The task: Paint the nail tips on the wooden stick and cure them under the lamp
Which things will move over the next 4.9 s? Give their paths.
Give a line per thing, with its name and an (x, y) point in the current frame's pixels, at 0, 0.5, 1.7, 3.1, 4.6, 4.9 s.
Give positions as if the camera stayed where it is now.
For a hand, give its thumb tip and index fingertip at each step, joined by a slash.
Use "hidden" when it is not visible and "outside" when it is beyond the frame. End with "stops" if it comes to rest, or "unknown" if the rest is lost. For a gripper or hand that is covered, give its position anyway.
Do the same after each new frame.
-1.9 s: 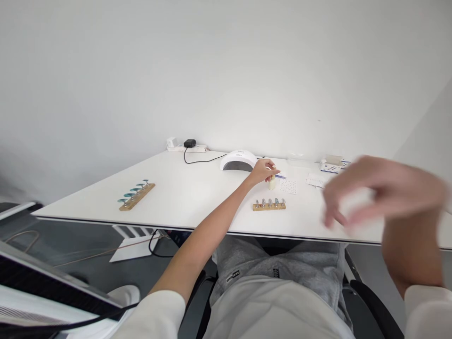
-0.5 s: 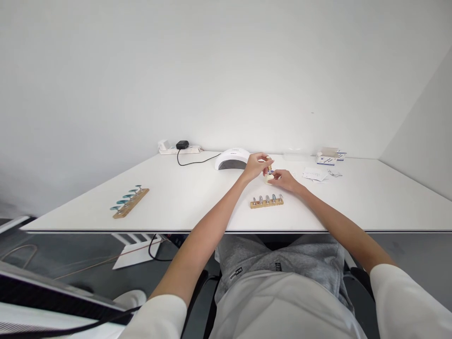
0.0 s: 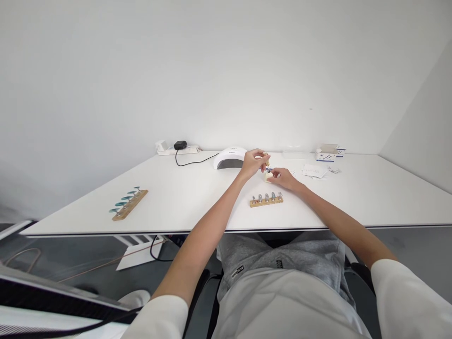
nail polish brush with cream and gold cap: (267, 161) (262, 156) (269, 168) (273, 174) stops
wooden stick with grey-blue nail tips: (266, 201) (266, 201) (258, 192) stops
left hand: (273, 155)/(267, 157) (265, 147)/(260, 151) (277, 161)/(269, 163) (282, 167)/(274, 167) (279, 164)/(271, 165) (282, 168)/(274, 168)
right hand: (267, 179)/(271, 178) (285, 192)/(278, 187) (273, 193)/(274, 189) stops

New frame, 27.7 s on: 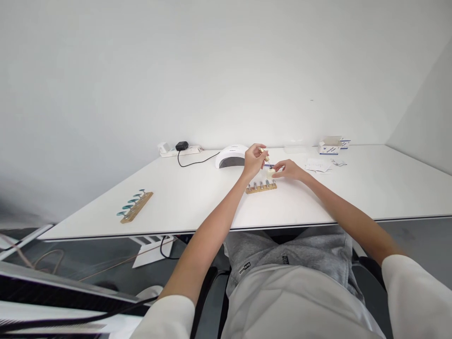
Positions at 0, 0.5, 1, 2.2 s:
nail polish brush with cream and gold cap: (266, 157) (262, 153) (267, 162) (274, 170)
left hand: (270, 150)/(266, 148) (263, 145)/(259, 144) (271, 156)/(269, 154) (280, 167)/(278, 163)
right hand: (274, 175)/(274, 171) (280, 175)/(278, 167) (275, 190)/(275, 186) (279, 191)/(280, 186)

